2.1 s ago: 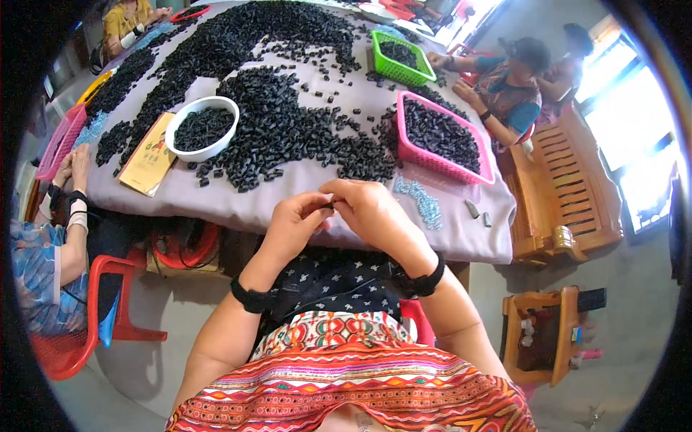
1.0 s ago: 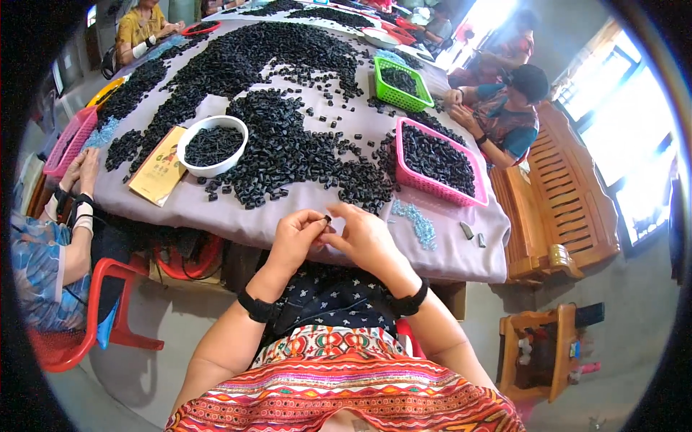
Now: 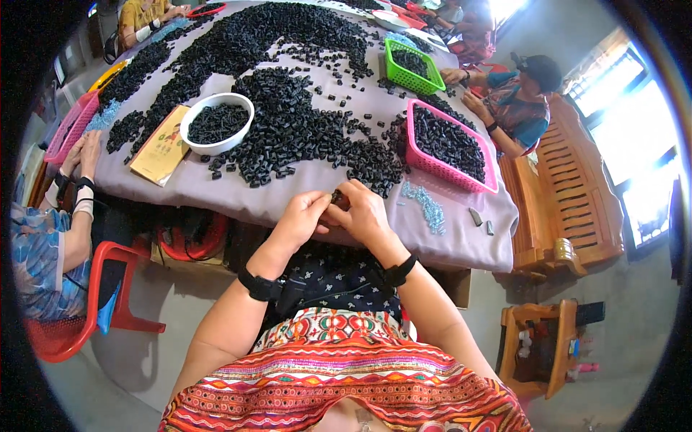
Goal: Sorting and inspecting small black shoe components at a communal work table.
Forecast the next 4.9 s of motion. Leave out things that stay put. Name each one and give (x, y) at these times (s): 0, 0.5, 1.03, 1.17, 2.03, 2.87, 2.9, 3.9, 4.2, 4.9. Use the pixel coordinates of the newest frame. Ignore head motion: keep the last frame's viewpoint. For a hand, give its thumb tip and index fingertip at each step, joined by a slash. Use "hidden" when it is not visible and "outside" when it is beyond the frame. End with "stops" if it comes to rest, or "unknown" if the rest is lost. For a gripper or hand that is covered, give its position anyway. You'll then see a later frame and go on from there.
small black plastic component: (333, 198) (333, 203) (285, 171) (285, 172) (284, 173) (289, 172) (288, 172) (292, 171) (304, 174) (333, 197)
left hand: (331, 196)/(340, 203) (331, 200)/(336, 207) (290, 178)/(290, 163) (292, 178)/(292, 163) (283, 178)/(284, 171) (285, 179)/(286, 168) (285, 179)/(286, 168) (291, 178)/(295, 169) (303, 176)/(305, 168) (332, 195)/(334, 193)
right hand: (327, 205)/(341, 197) (324, 212)/(339, 204) (320, 206)/(336, 200) (322, 204)/(337, 199) (401, 199)/(403, 195) (348, 197)/(350, 193) stops

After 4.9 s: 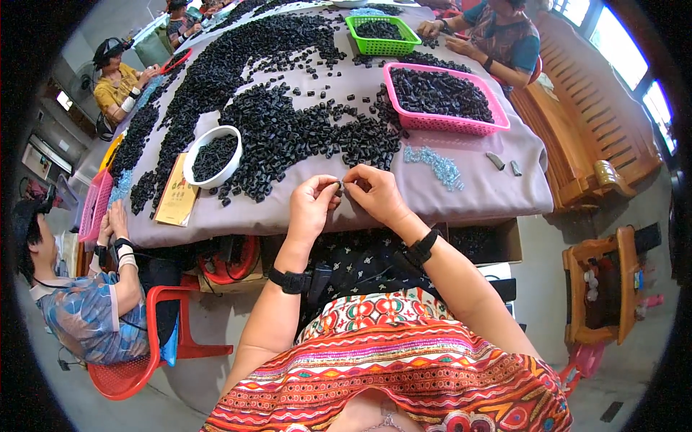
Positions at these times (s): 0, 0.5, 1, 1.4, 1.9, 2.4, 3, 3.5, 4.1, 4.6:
small black plastic component: (338, 186) (341, 187) (342, 187) (340, 186) (333, 180) (323, 175) (328, 176) stops
right hand: (349, 185)/(349, 180) (348, 185)/(349, 180) (349, 183)/(348, 178) (347, 185)/(346, 181) (343, 183)/(332, 173) (334, 149)/(331, 143) (345, 163)/(340, 152) (338, 159)/(337, 155) (344, 147)/(337, 141) (341, 160)/(340, 155)

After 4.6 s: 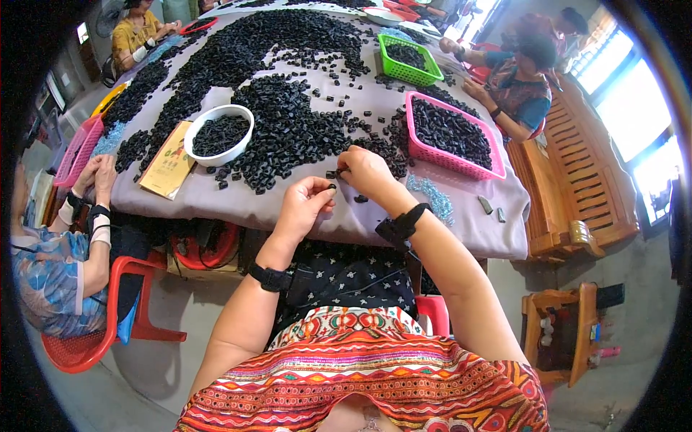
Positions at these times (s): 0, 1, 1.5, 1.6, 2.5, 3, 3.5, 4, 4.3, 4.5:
left hand: (333, 190)/(332, 187) (330, 194)/(330, 189) (334, 203)/(336, 199) (334, 200)/(337, 197) (320, 184)/(324, 184) (335, 193)/(338, 207) (339, 193)/(342, 190) (358, 204)/(360, 193) (361, 204)/(360, 196) (351, 197)/(349, 194)
right hand: (345, 172)/(344, 166) (341, 186)/(334, 180) (343, 190)/(329, 180) (343, 189)/(329, 179) (321, 198)/(331, 186) (332, 205)/(343, 195) (430, 136)/(440, 124) (405, 198)/(402, 191) (410, 196)/(406, 188) (417, 194)/(411, 183)

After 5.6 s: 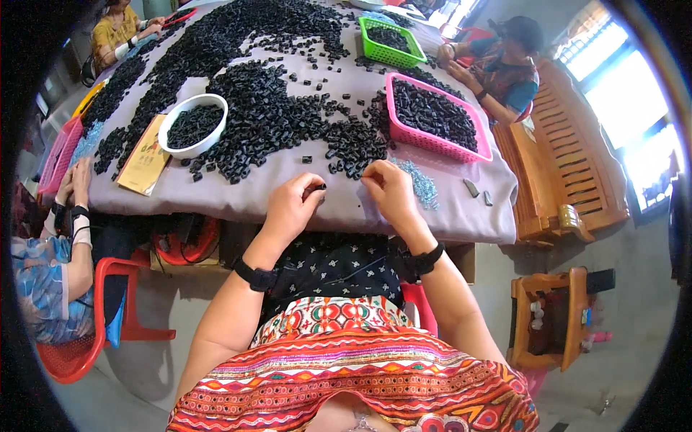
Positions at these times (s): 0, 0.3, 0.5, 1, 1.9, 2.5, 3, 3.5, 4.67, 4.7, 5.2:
small black plastic component: (321, 187) (324, 187) (326, 185) hidden hidden (308, 169) (306, 164) (308, 167) (316, 171) stops
left hand: (323, 189)/(321, 184) (323, 191)/(323, 183) (322, 192)/(323, 181) (316, 185)/(319, 181) (320, 184)/(323, 182) (310, 173)/(313, 171) (306, 169)/(309, 167) (308, 172)/(310, 168) (315, 176)/(318, 172) stops
right hand: (368, 177)/(369, 173) (334, 186)/(329, 174) (335, 181)/(327, 172) (328, 204)/(315, 172) (324, 199)/(316, 171) (321, 146)/(318, 140) (307, 137)/(309, 136) (314, 153)/(310, 145) (323, 169)/(317, 162) stops

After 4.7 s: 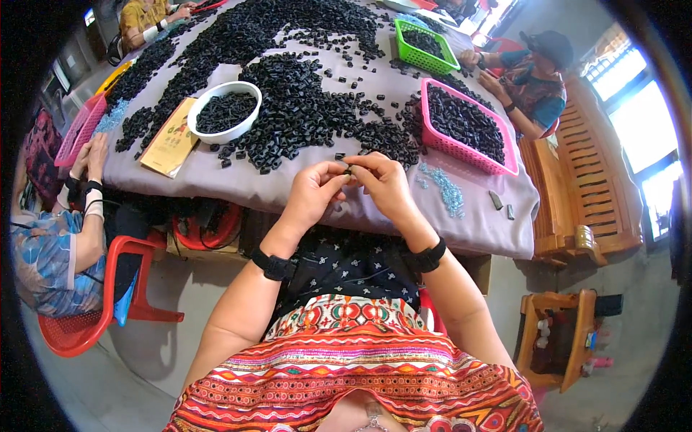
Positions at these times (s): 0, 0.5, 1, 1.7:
right hand: (354, 170)/(349, 162) (352, 172)/(347, 163) (349, 175)/(342, 165) (339, 181)/(350, 170)

